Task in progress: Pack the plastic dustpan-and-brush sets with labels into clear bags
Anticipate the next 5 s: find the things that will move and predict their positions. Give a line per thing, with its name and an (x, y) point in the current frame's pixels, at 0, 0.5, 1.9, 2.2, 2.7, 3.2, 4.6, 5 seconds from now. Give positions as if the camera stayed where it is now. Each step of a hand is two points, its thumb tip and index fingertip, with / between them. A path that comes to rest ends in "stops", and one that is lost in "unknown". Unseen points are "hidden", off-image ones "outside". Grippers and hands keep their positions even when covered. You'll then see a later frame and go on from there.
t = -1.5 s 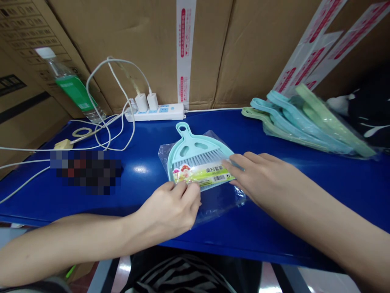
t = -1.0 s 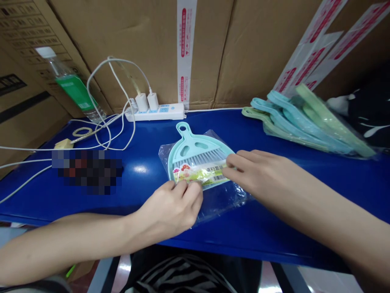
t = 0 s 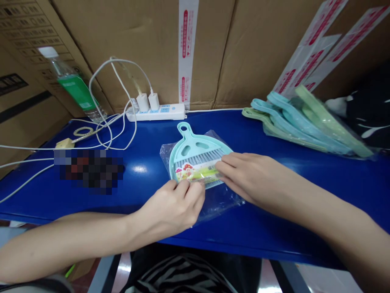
left hand: (196, 194)/(197, 187) (196, 195)/(196, 188) (194, 188)/(196, 188) (189, 193)/(191, 202) (188, 200)/(185, 203) (180, 197)/(178, 200) (178, 177)/(178, 181) (178, 175)/(176, 180)
right hand: (224, 169)/(223, 179) (220, 168)/(219, 176) (225, 175)/(219, 184) (218, 185)/(224, 196) (227, 178)/(231, 181) (230, 185)/(235, 184) (231, 181)/(242, 191) (226, 181)/(245, 186)

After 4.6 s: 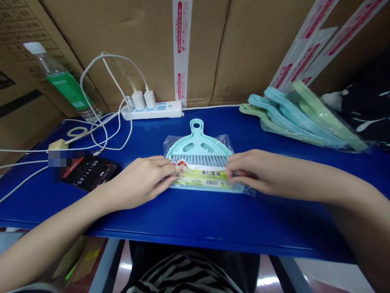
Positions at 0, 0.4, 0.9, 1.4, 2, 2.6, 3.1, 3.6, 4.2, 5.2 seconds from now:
left hand: (176, 176)/(176, 180) (176, 174)/(174, 179) (165, 176)/(157, 187) (162, 171)/(172, 170) (166, 174)/(188, 174) (170, 177)/(187, 176) (161, 172)/(177, 175) (143, 166)/(162, 175) (164, 169)/(159, 172) (158, 170)/(158, 173)
right hand: (229, 179)/(240, 188) (224, 178)/(244, 183) (225, 182)/(237, 183) (228, 183)/(231, 184) (221, 178)/(246, 184) (202, 181)/(198, 182) (213, 182)/(207, 182) (225, 175)/(233, 185) (225, 172)/(235, 175) (230, 169)/(235, 171)

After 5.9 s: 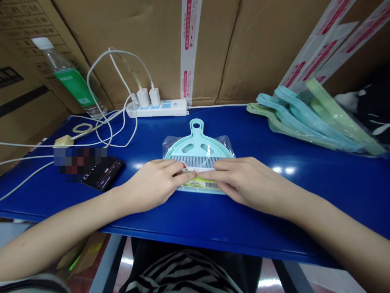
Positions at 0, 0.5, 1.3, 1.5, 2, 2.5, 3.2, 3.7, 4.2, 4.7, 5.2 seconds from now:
left hand: (178, 178)/(193, 176) (172, 175)/(183, 176) (176, 174)/(187, 174) (175, 175)/(188, 173) (174, 177)/(189, 175) (168, 175)/(179, 176) (158, 172)/(167, 178) (161, 171)/(162, 176) (171, 179)/(188, 174) stops
right hand: (216, 176)/(201, 181) (219, 176)/(208, 183) (213, 176)/(197, 179) (213, 177)/(196, 179) (212, 176)/(194, 179) (214, 176)/(193, 178) (213, 176)/(202, 182) (214, 176)/(202, 183) (217, 174)/(201, 181) (227, 176)/(210, 183) (237, 176)/(222, 183)

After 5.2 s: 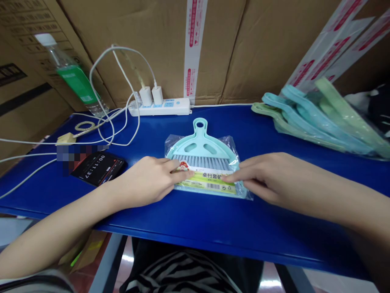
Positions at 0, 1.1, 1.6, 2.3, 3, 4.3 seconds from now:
left hand: (171, 180)/(190, 175) (164, 172)/(171, 178) (169, 161)/(162, 165) (183, 184)/(180, 185) (184, 180)/(186, 183) (182, 179)/(190, 181)
right hand: (241, 177)/(225, 184) (242, 173)/(244, 184) (228, 169)/(236, 169) (242, 148)/(237, 147) (244, 144)/(239, 150) (242, 149)/(244, 155)

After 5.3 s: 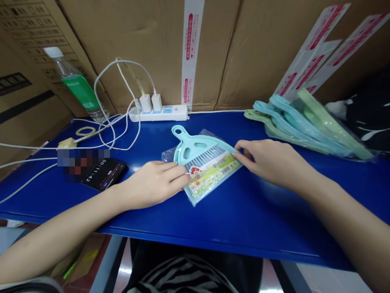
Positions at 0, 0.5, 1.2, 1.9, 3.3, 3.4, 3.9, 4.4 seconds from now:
right hand: (234, 153)/(238, 159) (234, 153)/(238, 158) (234, 154)/(238, 159) (233, 154)/(239, 160) (218, 159)/(234, 156) (217, 158)/(234, 157) (229, 153)/(235, 159) (229, 158)/(219, 163)

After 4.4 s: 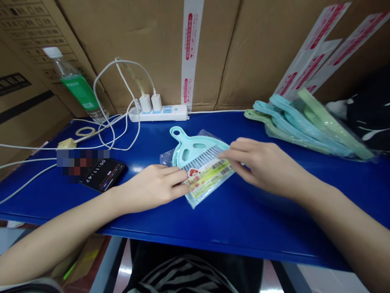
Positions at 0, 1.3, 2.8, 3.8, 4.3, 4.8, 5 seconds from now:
light blue dustpan-and-brush set in labeled clear bag: (200, 160) (200, 161) (189, 150) (170, 137) stops
left hand: (184, 185)/(185, 187) (186, 185)/(186, 186) (179, 175)/(183, 177) (173, 163)/(175, 161) (190, 186)/(178, 188) (192, 197)/(172, 196) (193, 196)/(174, 194)
right hand: (229, 158)/(219, 163) (235, 152)/(234, 153) (222, 158)/(209, 138) (220, 162)/(209, 157) (215, 165)/(227, 175) (217, 164)/(232, 177) (217, 169)/(231, 180)

